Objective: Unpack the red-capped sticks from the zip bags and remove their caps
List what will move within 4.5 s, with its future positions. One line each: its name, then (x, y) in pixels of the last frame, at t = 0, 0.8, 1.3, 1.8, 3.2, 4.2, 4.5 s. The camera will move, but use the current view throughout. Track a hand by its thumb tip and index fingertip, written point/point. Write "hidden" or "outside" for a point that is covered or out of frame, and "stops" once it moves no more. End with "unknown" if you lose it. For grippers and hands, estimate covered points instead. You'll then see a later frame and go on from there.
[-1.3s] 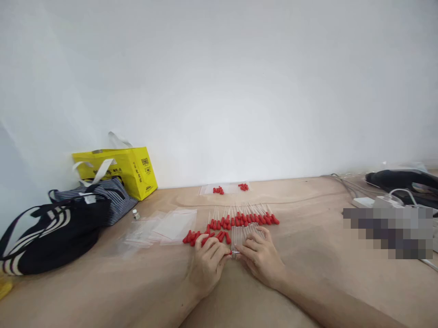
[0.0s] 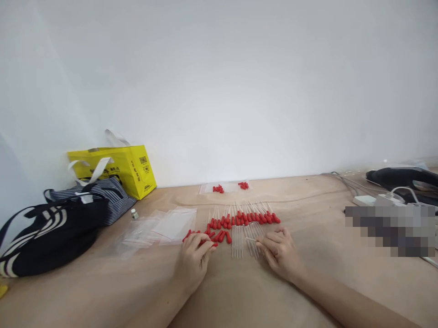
clear stick: (264, 241) (248, 232) (248, 237) hidden hidden hidden hidden
red cap: (213, 245) (194, 230) hidden hidden hidden hidden hidden
clear stick: hidden hidden hidden (211, 212) (253, 255) (248, 233) (247, 233)
red cap: hidden hidden hidden (210, 223) (232, 258) (192, 226) (193, 230)
left hand: (213, 246)/(217, 248) (196, 233)/(195, 232) (203, 222)/(200, 226) (209, 219)/(207, 218) (229, 255)/(232, 263) (194, 230)/(190, 227) (197, 230)/(191, 231)
right hand: (260, 243)/(256, 248) (245, 239)/(240, 237) (252, 235)/(246, 234) (268, 227)/(262, 226) (251, 251)/(248, 256) (252, 239)/(243, 240) (248, 240)/(242, 242)

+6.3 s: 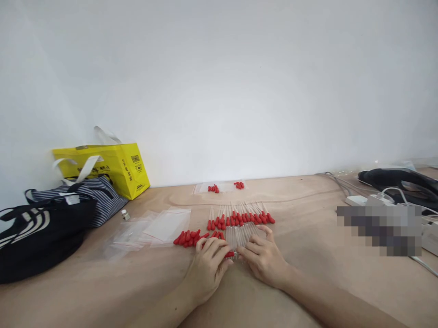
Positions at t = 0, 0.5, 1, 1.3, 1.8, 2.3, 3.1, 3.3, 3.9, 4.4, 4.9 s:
clear stick: (246, 252) (246, 259) (255, 234) (247, 234) (245, 240) hidden hidden hidden hidden hidden hidden
red cap: (229, 254) (227, 261) (213, 244) (196, 222) hidden hidden hidden hidden hidden hidden hidden
clear stick: hidden hidden hidden hidden hidden hidden (245, 258) (248, 262) (266, 234) (254, 233) (253, 238)
red cap: hidden hidden hidden hidden hidden hidden (226, 259) (229, 262) (213, 253) (204, 236) (190, 222)
left hand: (229, 258)/(233, 253) (226, 259)/(225, 267) (211, 249)/(217, 243) (196, 227)/(195, 224) (207, 224)/(204, 226) unknown
right hand: (242, 254)/(238, 254) (241, 257)/(242, 262) (256, 239)/(244, 232) (253, 239)/(242, 234) (246, 242)/(242, 241) (259, 229)/(254, 230) (240, 259)/(235, 258) (242, 261)/(241, 264) (264, 236)/(256, 236) (259, 238)/(248, 234) (257, 236)/(249, 232)

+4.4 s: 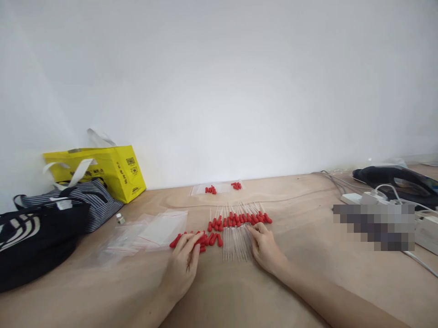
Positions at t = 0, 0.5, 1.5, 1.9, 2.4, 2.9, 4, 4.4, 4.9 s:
red cap: (201, 238) (187, 225) hidden hidden (194, 225) stops
clear stick: hidden hidden (212, 215) (220, 218) (238, 251) (245, 260) (245, 229) (239, 235) hidden
red cap: hidden hidden hidden hidden (220, 258) (227, 263) (190, 224) hidden hidden
left hand: (198, 246)/(205, 235) (186, 228)/(184, 221) (212, 220)/(208, 227) (211, 229)/(211, 235) (217, 261)/(221, 265) (229, 261)/(232, 257) (194, 228)/(197, 223) (206, 219)/(204, 222) (218, 216)/(214, 224)
right hand: (256, 239)/(245, 235) (255, 237)/(247, 233) (261, 232)/(256, 235) (256, 236)/(252, 222) (244, 257)/(244, 233) (241, 257)/(234, 259) (247, 237)/(237, 235) (243, 240)/(236, 240) (262, 225)/(256, 227)

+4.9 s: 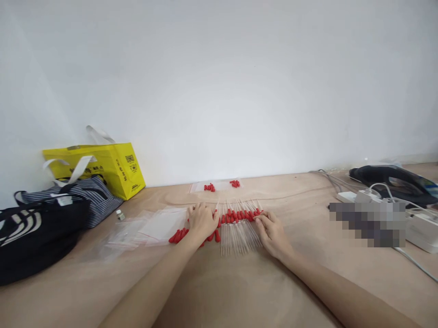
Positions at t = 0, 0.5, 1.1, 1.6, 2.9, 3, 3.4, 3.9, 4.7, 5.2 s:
clear stick: (217, 209) (240, 250) (242, 256) (249, 224) hidden hidden hidden hidden hidden hidden
red cap: hidden (222, 253) (223, 259) (192, 225) hidden hidden hidden hidden hidden hidden
clear stick: hidden hidden hidden hidden hidden (211, 207) (223, 224) (236, 243) (241, 253) (243, 228)
red cap: hidden hidden hidden hidden hidden hidden (204, 237) (219, 246) (223, 254) (194, 220)
left hand: (216, 213)/(212, 220) (217, 253)/(215, 255) (222, 257)/(222, 262) (193, 225)/(196, 225) unknown
right hand: (258, 222)/(253, 224) (236, 252)/(231, 244) (238, 255)/(234, 259) (253, 231)/(244, 224) (248, 268)/(239, 228) (245, 261)/(238, 227) (242, 243)/(239, 226) (233, 248)/(230, 238) (238, 250)/(236, 255) (243, 233)/(234, 234)

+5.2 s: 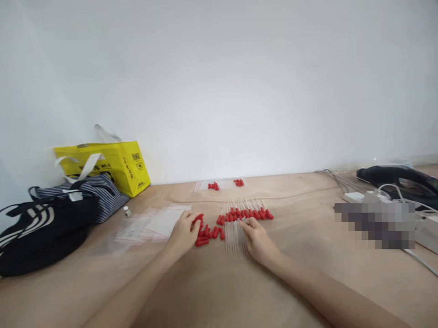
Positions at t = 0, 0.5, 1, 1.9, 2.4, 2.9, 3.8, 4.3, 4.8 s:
clear stick: (247, 226) (238, 229) hidden hidden hidden hidden hidden hidden hidden
clear stick: hidden hidden (223, 209) (243, 247) (247, 251) (251, 233) (244, 233) hidden hidden
red cap: hidden hidden (222, 220) (225, 249) (228, 253) (211, 239) hidden hidden hidden
clear stick: hidden hidden hidden hidden hidden hidden hidden (225, 207) (238, 242)
red cap: hidden hidden hidden hidden hidden hidden hidden (223, 217) (221, 243)
left hand: (199, 219)/(204, 215) (208, 216)/(204, 219) (221, 216)/(217, 221) (227, 249)/(229, 247) (227, 251)/(228, 255) (209, 239)/(213, 238) (224, 215)/(218, 221) (217, 211)/(215, 219) (217, 240)/(216, 245)
right hand: (247, 231)/(238, 232) (241, 233)/(234, 232) (236, 259)/(234, 230) (236, 247)/(232, 247) (239, 251)/(238, 251) (249, 232)/(243, 231) (247, 231)/(240, 227) (251, 226)/(246, 224) (235, 242)/(231, 240)

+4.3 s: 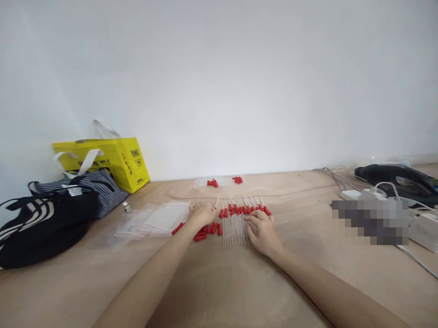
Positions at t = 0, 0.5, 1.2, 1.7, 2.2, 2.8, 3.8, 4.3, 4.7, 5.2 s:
clear stick: (223, 204) (236, 238) (240, 246) (249, 236) (235, 224) hidden hidden hidden hidden hidden
red cap: (221, 214) (219, 239) (222, 247) (212, 242) (184, 223) hidden hidden hidden hidden hidden
clear stick: (217, 202) (214, 202) (214, 202) (214, 202) (214, 202) hidden (225, 199) (240, 242) (241, 246) (261, 221)
red cap: hidden (196, 202) (196, 202) (196, 202) (196, 202) hidden hidden (222, 244) (220, 248) (221, 222)
left hand: (215, 207)/(213, 216) (215, 236)/(214, 240) (224, 248)/(223, 248) (211, 241)/(214, 244) (186, 223)/(184, 217) unknown
right hand: (248, 223)/(244, 221) (232, 238)/(228, 236) (236, 245)/(233, 248) (244, 236)/(240, 238) (238, 228)/(229, 228) (233, 231)/(229, 228) (254, 222)/(248, 217) (241, 241)/(231, 241) (245, 243)/(240, 248) (267, 224)/(257, 217)

